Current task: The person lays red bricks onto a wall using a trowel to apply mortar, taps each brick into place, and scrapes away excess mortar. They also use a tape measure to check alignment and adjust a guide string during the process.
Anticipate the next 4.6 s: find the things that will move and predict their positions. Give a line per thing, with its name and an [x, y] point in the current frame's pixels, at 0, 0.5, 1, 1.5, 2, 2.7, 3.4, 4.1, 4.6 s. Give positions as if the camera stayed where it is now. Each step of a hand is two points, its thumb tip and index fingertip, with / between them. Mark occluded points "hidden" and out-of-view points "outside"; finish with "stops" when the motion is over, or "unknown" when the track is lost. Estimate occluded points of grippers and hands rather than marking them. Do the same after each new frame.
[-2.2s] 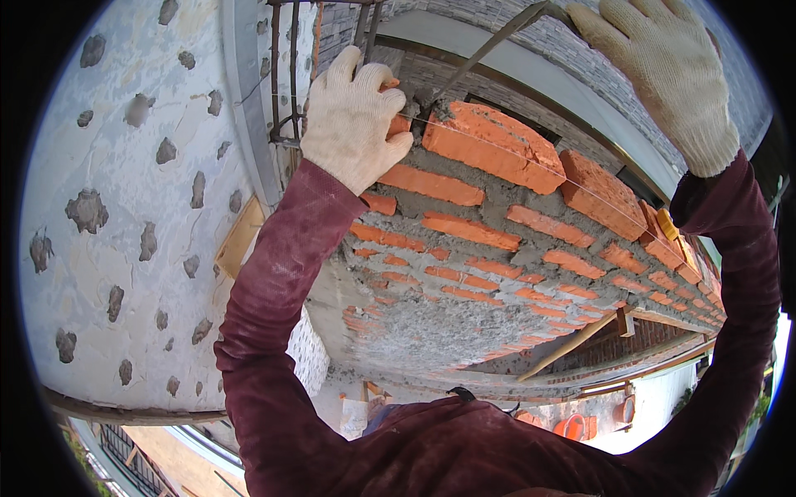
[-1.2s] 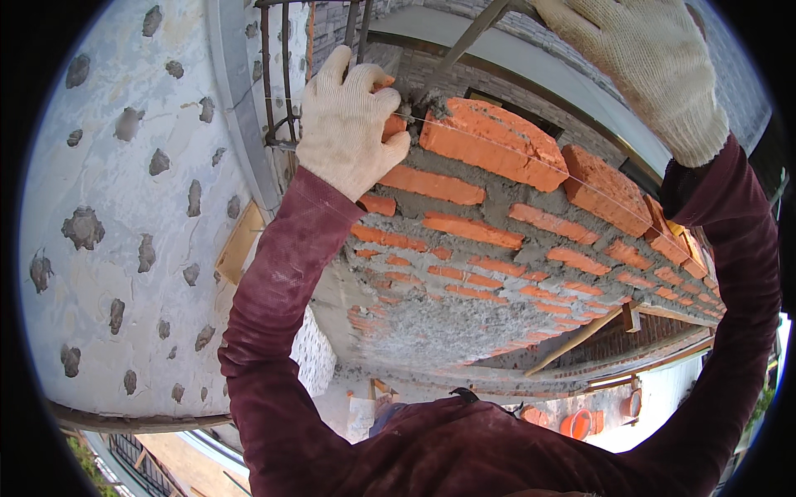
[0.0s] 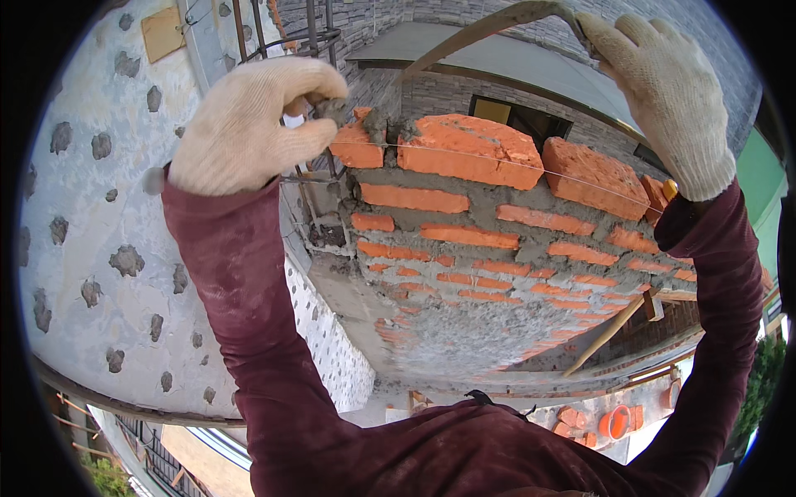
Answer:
steel trowel with wooden handle: [504, 20] [549, 84] [556, 440] [475, 444] [479, 441] [591, 370] [463, 95] [461, 137] [477, 111]
left hand: [314, 123]/[327, 92] [382, 398]/[382, 385] [405, 429]/[409, 414] [383, 456]/[392, 435] [389, 452]/[399, 430] [332, 206]/[291, 191] [348, 150]/[338, 128] [355, 150]/[348, 127] [359, 149]/[349, 125]
right hand: [612, 54]/[588, 15] [633, 134]/[608, 88] [553, 465]/[554, 462] [476, 452]/[478, 453] [471, 460]/[472, 459] [625, 417]/[617, 401] [554, 135]/[547, 121] [528, 101]/[508, 122] [576, 68]/[540, 85]

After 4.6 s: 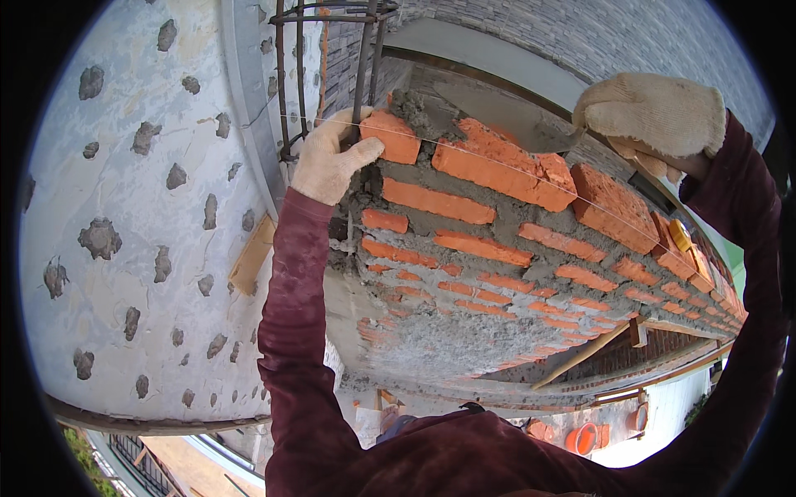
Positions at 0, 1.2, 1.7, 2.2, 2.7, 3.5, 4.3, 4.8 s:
steel trowel with wooden handle: [522, 124] [499, 156] [511, 149] [506, 165] [505, 153] [466, 115] [510, 118] [682, 163]
left hand: [377, 141]/[367, 113] [368, 145]/[360, 116] [375, 146]/[368, 115] [375, 142]/[365, 113] [374, 139]/[362, 110] [355, 146]/[337, 114] [360, 141]/[345, 108] [317, 171]/[314, 151]
right hand: [631, 107]/[590, 112] [574, 155]/[567, 150] [588, 127]/[558, 141] [584, 200]/[592, 184] [561, 162]/[571, 169] [550, 126]/[545, 117] [588, 139]/[579, 113] [695, 191]/[699, 176]

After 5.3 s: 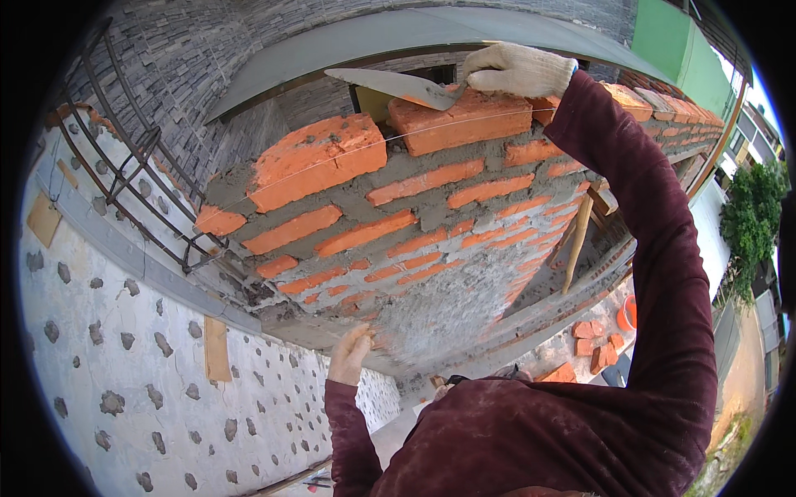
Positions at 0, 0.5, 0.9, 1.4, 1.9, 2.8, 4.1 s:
yellow tape measure: [554, 87] [560, 86] [564, 85] [550, 74] [582, 158] [352, 311] [96, 278]
left hand: [364, 337]/[368, 326] [388, 354]/[390, 346] [389, 355]/[391, 346] [233, 338]/[222, 325] [389, 319]/[383, 275] [326, 311]/[315, 274] [121, 263]/[109, 258]
right hand: [471, 81]/[468, 78] [476, 88]/[462, 66] [566, 73]/[545, 54] [550, 81]/[534, 63] [595, 177]/[547, 130] [352, 321]/[311, 312] [49, 180]/[49, 174]

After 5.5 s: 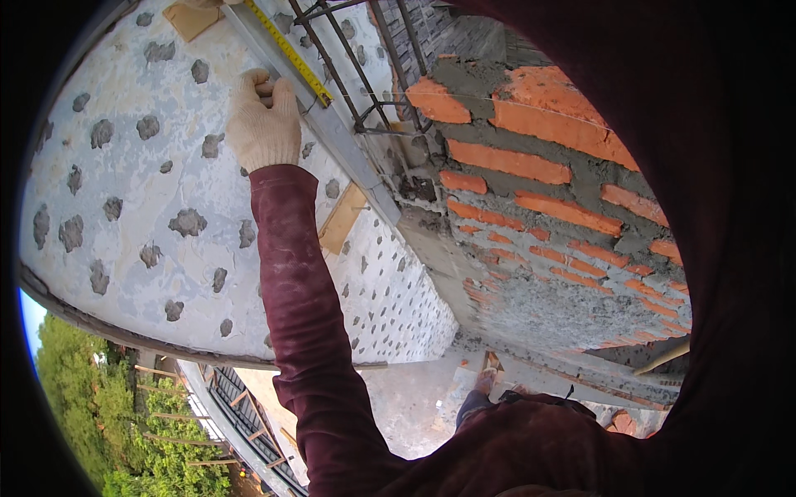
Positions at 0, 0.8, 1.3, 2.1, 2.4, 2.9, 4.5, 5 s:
yellow tape measure: [255, 12] [288, 51] outside outside outside hidden hidden hidden
thin white guide string: [560, 116] [560, 116] [560, 116] [560, 116] [560, 116] [560, 116] [560, 116] [648, 139]
thin dark tie wire: [298, 114] [298, 114] [298, 114] [298, 114] [298, 114] [298, 114] [298, 114] [328, 82]
left hand: [283, 81]/[267, 75] [288, 78]/[266, 67] [294, 75]/[265, 71] [290, 62]/[264, 44] [291, 59]/[263, 41] [259, 88]/[247, 32] [286, 61]/[276, 26] [299, 52]/[282, 19]
right hand: outside [336, 2]/outside [353, 8]/outside [391, 2]/outside [397, 11]/outside [556, 61]/[502, 9] [670, 179]/[628, 136] [327, 76]/[337, 54]

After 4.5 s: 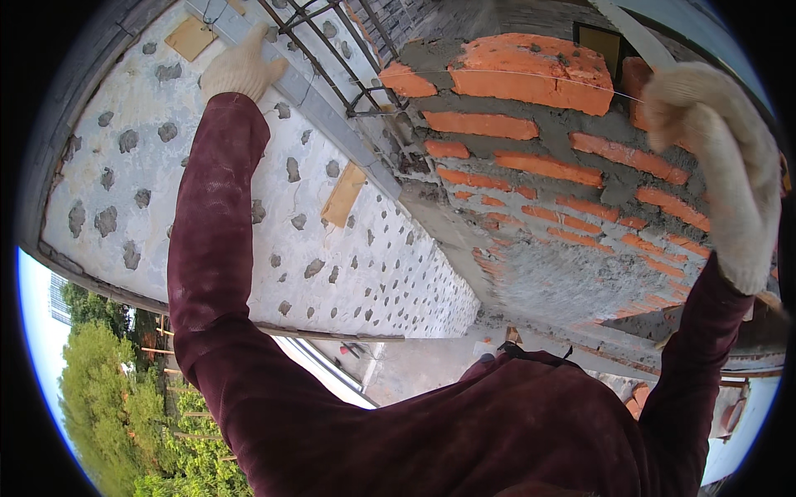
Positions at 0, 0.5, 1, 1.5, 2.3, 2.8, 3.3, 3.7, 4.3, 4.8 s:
thin white guide string: [585, 83] [622, 91] [611, 85] [599, 87] [589, 75] [584, 76] [605, 84] [605, 84] [589, 80] [569, 57]
thin dark tie wire: [306, 93] [320, 76] [317, 79] [308, 89] [263, 112] [259, 108] [267, 107] [234, 81] [278, 108] [254, 102]
right hand: [582, 94]/[545, 71] [318, 72]/[324, 52] [314, 54]/[328, 44] [324, 76]/[340, 67] [261, 116]/[263, 111] [262, 105]/[260, 102] [289, 101]/[290, 102] [259, 85]/[261, 85] [280, 125]/[270, 123] [255, 135]/[264, 96]

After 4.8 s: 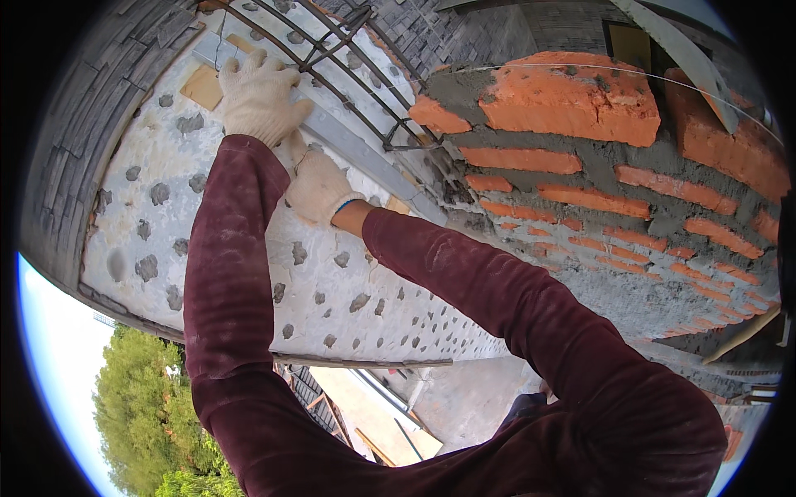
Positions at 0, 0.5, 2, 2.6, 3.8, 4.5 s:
thin white guide string: [609, 68] [618, 46] hidden hidden hidden hidden
thin dark tie wire: [286, 139] hidden [317, 50] hidden [346, 34] [333, 41]
left hand: [303, 97]/[292, 73] [306, 93]/[313, 92] [326, 88]/[323, 68] [318, 58]/[314, 43] [338, 40]/[353, 33] [339, 46]/[344, 30]
right hand: [290, 173]/[296, 132] [266, 177]/[282, 156] [325, 36]/[334, 24] [326, 29]/[329, 12] [388, 57]/[373, 39] [321, 41]/[332, 30]

